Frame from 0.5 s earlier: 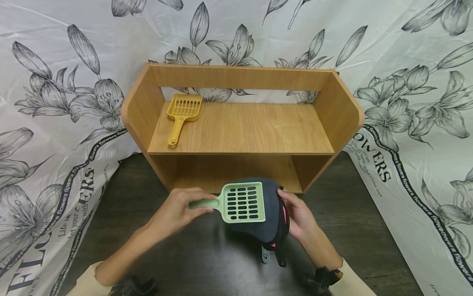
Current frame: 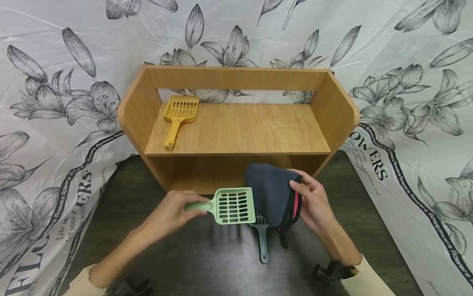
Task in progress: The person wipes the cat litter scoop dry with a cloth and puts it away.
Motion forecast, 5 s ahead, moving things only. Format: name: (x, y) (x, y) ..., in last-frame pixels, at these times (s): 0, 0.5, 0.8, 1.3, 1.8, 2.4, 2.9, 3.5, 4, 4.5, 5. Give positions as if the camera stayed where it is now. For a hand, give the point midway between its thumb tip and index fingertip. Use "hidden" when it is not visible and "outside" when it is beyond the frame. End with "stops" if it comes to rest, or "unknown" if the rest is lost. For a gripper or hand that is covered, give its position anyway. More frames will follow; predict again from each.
green litter scoop: (225, 206) (233, 208) (230, 212) (221, 209) (227, 208) (229, 207) (218, 204) (224, 203) (216, 198) (213, 189) (233, 192)
dark navy cloth mitt: (272, 196) (259, 188) (245, 188) (243, 190) (247, 192) (254, 185) (241, 186) (247, 188) (263, 203) (256, 222) (239, 220)
left hand: (206, 210) (214, 211) (214, 210) (213, 209) (211, 208) (210, 210) (210, 206) (207, 205) (196, 202) (195, 196) (214, 199)
right hand: (286, 177) (263, 180) (240, 203) (236, 214) (253, 210) (256, 184) (231, 210) (248, 210) (268, 198) (263, 214) (252, 215)

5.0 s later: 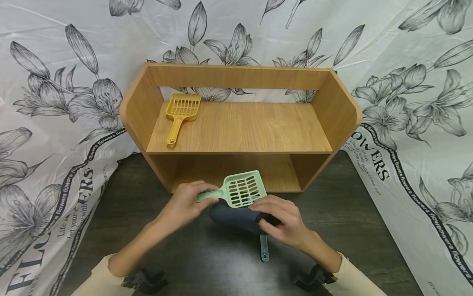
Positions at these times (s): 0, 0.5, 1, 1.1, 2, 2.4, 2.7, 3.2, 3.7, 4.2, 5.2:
green litter scoop: (235, 191) (233, 191) (225, 188) (226, 188) (231, 192) (227, 191) (224, 186) (224, 162) (224, 129) (221, 117) (225, 113)
dark navy cloth mitt: (241, 219) (247, 220) (255, 214) (253, 214) (255, 217) (271, 209) (277, 205) (273, 210) (275, 212) (275, 214) (273, 216)
left hand: (216, 197) (213, 199) (207, 197) (208, 195) (213, 199) (207, 199) (204, 195) (205, 171) (207, 139) (212, 124) (217, 128)
right hand: (254, 213) (264, 206) (273, 204) (269, 207) (277, 196) (289, 192) (291, 194) (290, 198) (291, 199) (290, 201) (289, 204)

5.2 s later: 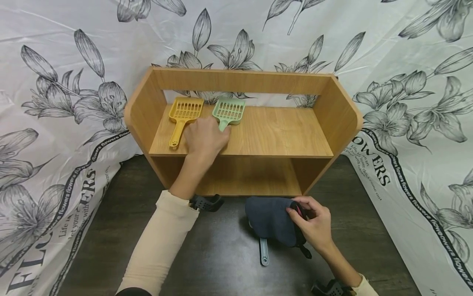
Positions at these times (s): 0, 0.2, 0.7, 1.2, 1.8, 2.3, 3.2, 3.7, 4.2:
dark navy cloth mitt: (274, 220) (274, 220) (280, 216) (292, 214) (304, 212) (304, 214) (303, 216) (298, 214) (297, 212)
light blue litter scoop: (263, 242) (263, 242) (263, 242) (263, 242) (263, 242) (263, 242) (264, 221) (258, 221) (254, 219)
left hand: (220, 131) (222, 131) (218, 120) (220, 159) (247, 214) (255, 223) (254, 227) (244, 228) (238, 226)
right hand: (290, 207) (290, 207) (298, 203) (312, 200) (326, 199) (325, 203) (323, 205) (318, 204) (317, 202)

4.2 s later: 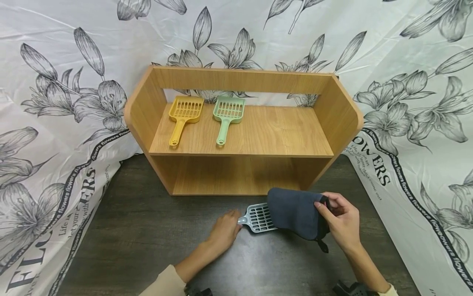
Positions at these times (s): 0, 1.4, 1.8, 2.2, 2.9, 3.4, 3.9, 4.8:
dark navy cloth mitt: (297, 212) (265, 213) (262, 212) (276, 203) (260, 202) (256, 200) (266, 204) (257, 200)
light blue litter scoop: (254, 219) (250, 215) (245, 211) (249, 211) (249, 212) (232, 205) (236, 212) (228, 214)
left hand: (238, 226) (239, 221) (237, 220) (234, 219) (231, 219) (230, 216) (225, 216) (225, 216)
right hand: (317, 202) (276, 203) (271, 205) (291, 188) (268, 201) (254, 218) (274, 209) (253, 222)

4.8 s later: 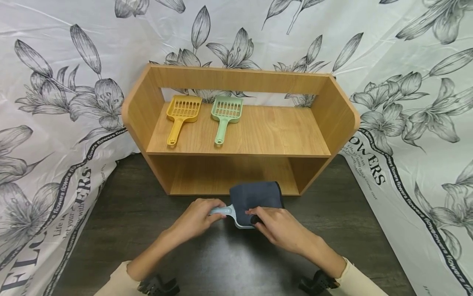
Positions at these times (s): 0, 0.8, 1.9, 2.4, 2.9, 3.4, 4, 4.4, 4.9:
dark navy cloth mitt: (255, 200) (278, 206) (265, 198) (263, 191) (260, 193) (276, 209) (248, 227) (245, 228) (274, 210)
light blue litter scoop: (234, 213) (235, 210) (246, 221) (249, 219) (246, 217) (239, 205) (244, 203) (244, 204) (238, 203)
left hand: (223, 215) (215, 214) (224, 221) (227, 221) (222, 220) (215, 212) (220, 210) (221, 211) (216, 208)
right hand: (251, 221) (287, 195) (277, 196) (275, 185) (273, 191) (284, 193) (266, 194) (265, 196) (285, 192)

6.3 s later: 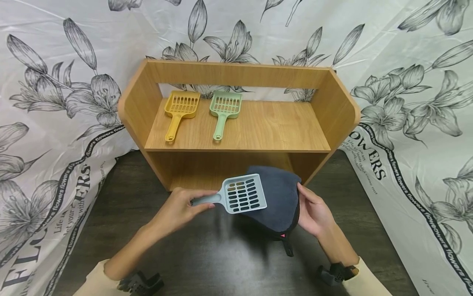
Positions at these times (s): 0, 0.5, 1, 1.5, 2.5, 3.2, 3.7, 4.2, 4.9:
dark navy cloth mitt: (275, 200) (268, 211) (255, 217) (250, 216) (245, 222) (270, 214) (296, 208) (308, 210) (339, 209)
light blue litter scoop: (234, 196) (228, 183) (236, 182) (243, 187) (241, 186) (239, 190) (250, 169) (271, 130) (268, 116)
left hand: (213, 201) (208, 190) (217, 190) (225, 196) (223, 195) (221, 198) (228, 177) (253, 138) (258, 126)
right hand: (292, 185) (282, 197) (268, 211) (267, 205) (262, 212) (291, 199) (318, 197) (331, 198) (358, 194)

